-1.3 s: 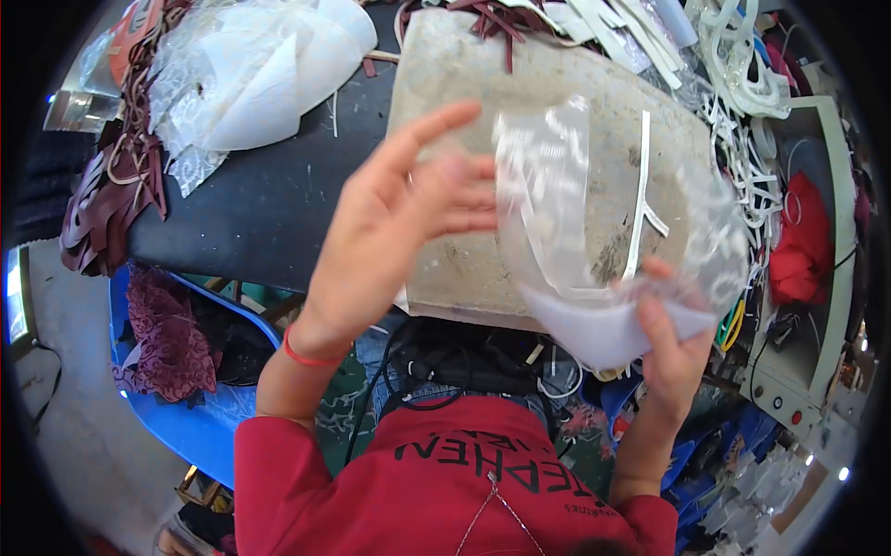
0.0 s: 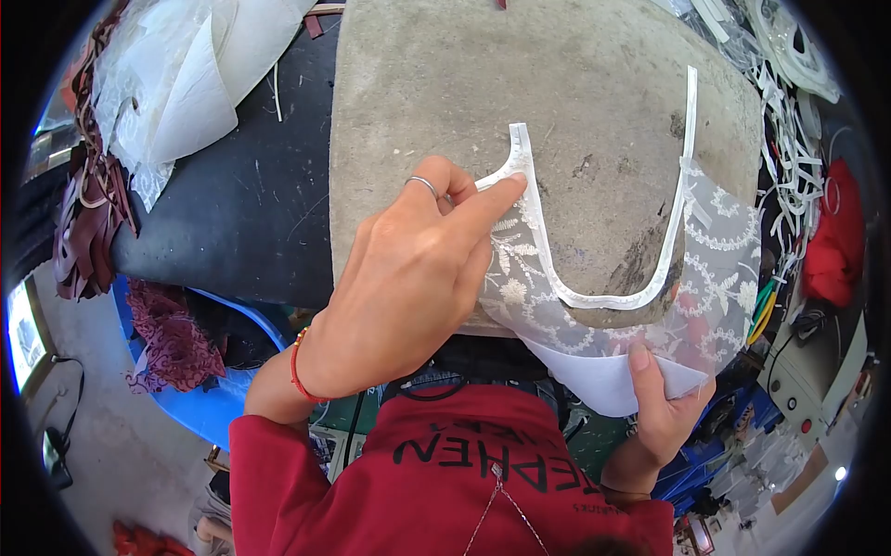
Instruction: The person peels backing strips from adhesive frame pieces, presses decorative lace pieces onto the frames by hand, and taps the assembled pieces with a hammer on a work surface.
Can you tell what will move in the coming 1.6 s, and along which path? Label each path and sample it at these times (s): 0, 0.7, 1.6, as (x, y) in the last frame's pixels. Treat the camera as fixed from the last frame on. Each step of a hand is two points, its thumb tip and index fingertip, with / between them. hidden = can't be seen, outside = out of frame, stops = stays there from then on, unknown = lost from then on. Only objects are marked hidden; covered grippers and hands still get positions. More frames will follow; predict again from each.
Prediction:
left hand: (475, 226)/(516, 189) (526, 266)/(523, 187) (549, 276)/(542, 176)
right hand: (635, 356)/(671, 303) (638, 331)/(652, 293) (608, 321)/(643, 287)

